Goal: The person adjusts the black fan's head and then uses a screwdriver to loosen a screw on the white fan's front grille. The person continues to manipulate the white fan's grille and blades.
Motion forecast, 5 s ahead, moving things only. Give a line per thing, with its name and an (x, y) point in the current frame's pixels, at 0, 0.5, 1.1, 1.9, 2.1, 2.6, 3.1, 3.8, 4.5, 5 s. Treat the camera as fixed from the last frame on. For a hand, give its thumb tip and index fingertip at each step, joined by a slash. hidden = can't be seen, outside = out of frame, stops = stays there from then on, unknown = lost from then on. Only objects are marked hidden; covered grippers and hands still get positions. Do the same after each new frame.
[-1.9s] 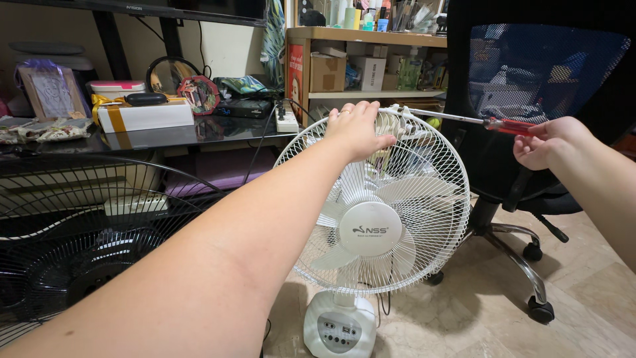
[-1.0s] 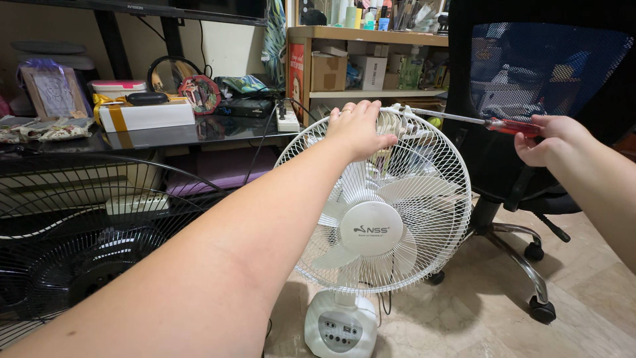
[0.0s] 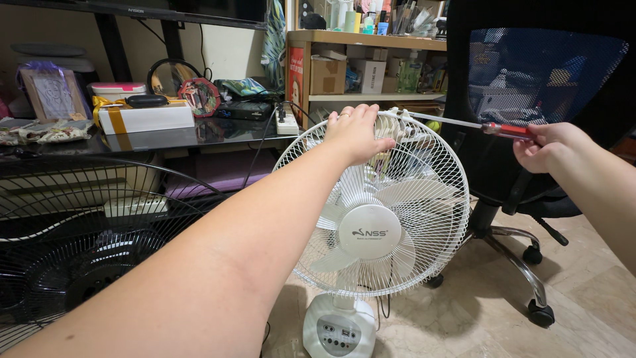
right hand: (536, 128)/(525, 128) (532, 126)/(526, 132) (536, 125)/(526, 132) (537, 131)/(527, 131) (532, 129)/(523, 132) (531, 124)/(521, 128) (532, 125)/(527, 130) (531, 121)/(525, 126) (535, 132)/(525, 135) (553, 129)/(543, 130)

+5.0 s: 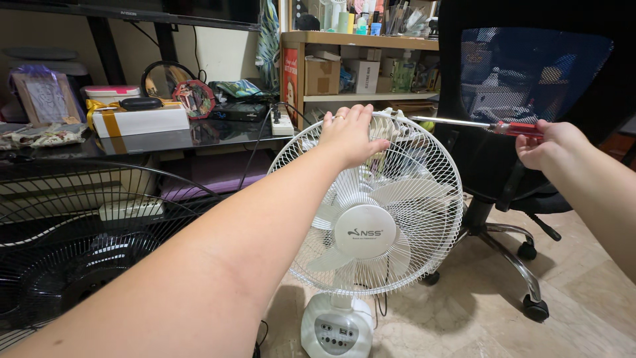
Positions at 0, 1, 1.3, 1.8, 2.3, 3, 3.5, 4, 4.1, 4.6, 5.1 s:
red-handled screwdriver: (488, 125) (513, 133) (520, 144) (498, 170) (469, 172) (467, 180) (467, 176) (475, 128) (480, 118) (491, 114) (483, 116)
left hand: (389, 145)/(368, 104) (383, 162)/(368, 113) (382, 163)/(370, 113) (380, 166)/(370, 113) (372, 173)/(357, 114) (362, 175)/(357, 118) (364, 174)/(361, 119) (376, 164)/(362, 122) (377, 155)/(360, 122) (393, 134)/(378, 109) (395, 135)/(381, 111)
right hand: (546, 125)/(536, 126) (589, 103)/(577, 98) (587, 81)/(577, 89) (449, 115)/(456, 115) (427, 126)/(428, 129) (429, 132)/(427, 133) (430, 130)/(430, 131) (492, 65)/(487, 79) (523, 55)/(508, 74) (567, 98)/(538, 112) (548, 107)/(523, 114)

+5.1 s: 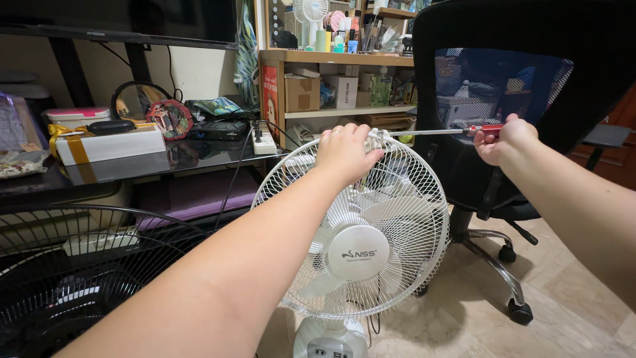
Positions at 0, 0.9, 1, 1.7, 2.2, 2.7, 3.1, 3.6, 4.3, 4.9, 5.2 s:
red-handled screwdriver: (458, 131) (459, 134) (458, 136) (455, 141) (454, 144) (455, 147) (459, 140) stops
right hand: (517, 122)/(495, 129) (512, 130)/(499, 129) (510, 130)/(495, 134) (507, 142)/(490, 142) (499, 145)/(484, 146) (499, 139)/(485, 142) (500, 132)/(491, 137) (498, 140)/(488, 140) (505, 139)/(500, 141) (504, 145)/(490, 144) (505, 134)/(498, 137)

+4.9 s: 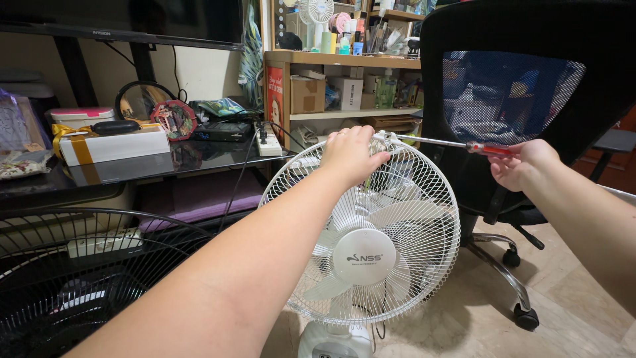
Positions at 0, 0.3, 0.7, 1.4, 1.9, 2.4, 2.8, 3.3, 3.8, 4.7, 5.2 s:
red-handled screwdriver: (465, 146) (464, 144) (463, 147) (463, 148) (463, 151) (477, 134) (499, 131) (494, 153) (479, 195) (522, 318) outside
left hand: (387, 157)/(369, 138) (387, 157)/(369, 138) (387, 157)/(370, 138) (388, 157)/(370, 139) (388, 157)/(370, 138) (388, 165)/(378, 132) (386, 173)/(380, 140) (387, 178)/(379, 143) (391, 188)/(383, 144) (429, 348)/(438, 310) (435, 326)/(451, 343)
right hand: (514, 151)/(499, 150) (515, 140)/(508, 143) (515, 151)/(502, 152) (516, 149)/(503, 152) (510, 160)/(495, 157) (536, 122)/(513, 124) (562, 100)/(544, 103) (501, 88)/(500, 87) (423, 160)/(428, 147) (559, 326)/(554, 327) outside

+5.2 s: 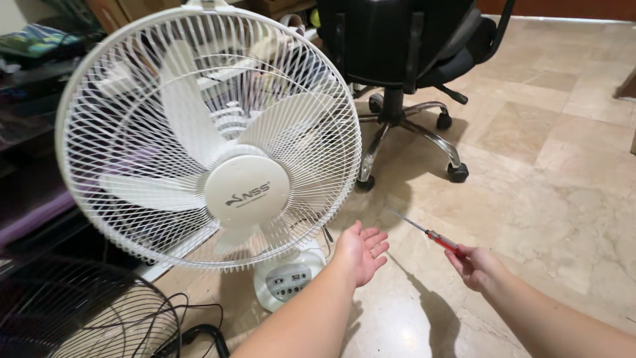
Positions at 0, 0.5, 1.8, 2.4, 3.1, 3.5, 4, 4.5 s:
red-handled screwdriver: (427, 233) (437, 257) (434, 282) (416, 308) (416, 308) (416, 308) hidden hidden
left hand: (359, 223)/(378, 230) (355, 215)/(377, 216) (338, 225)/(359, 221) (336, 221)/(359, 218) (313, 194)/(342, 189) (285, 149)/(322, 145) (230, 104)/(277, 106) (227, 86)/(217, 62)
right hand: (461, 245)/(456, 248) (465, 273)/(461, 276) (472, 294)/(469, 315) (466, 223)/(431, 228) (433, 155)/(387, 162) (414, 112)/(365, 127) (372, 72)/(340, 100) (309, 48)/(307, 69)

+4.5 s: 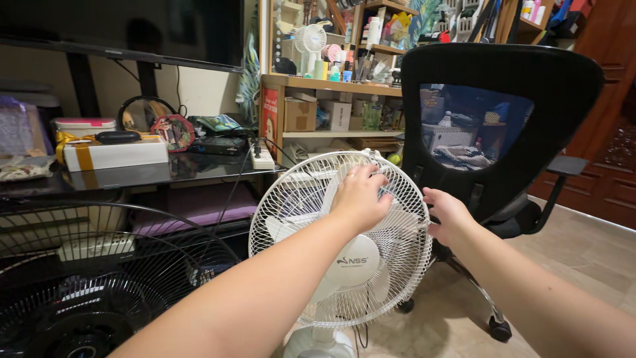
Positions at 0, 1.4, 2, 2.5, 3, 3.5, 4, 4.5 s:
left hand: (390, 197)/(385, 183) (389, 206)/(381, 162) (374, 199)/(356, 155) (356, 201)/(328, 157) (358, 203)/(330, 159) (354, 205)/(329, 161) (297, 162)/(295, 167) (300, 165)/(297, 167)
right hand: (426, 187)/(416, 197) (397, 164)/(397, 163) (387, 158)/(389, 154) (354, 151)/(354, 151) (353, 149)/(361, 151) (353, 156)/(354, 153) (347, 156)/(358, 157) (348, 159)/(363, 165)

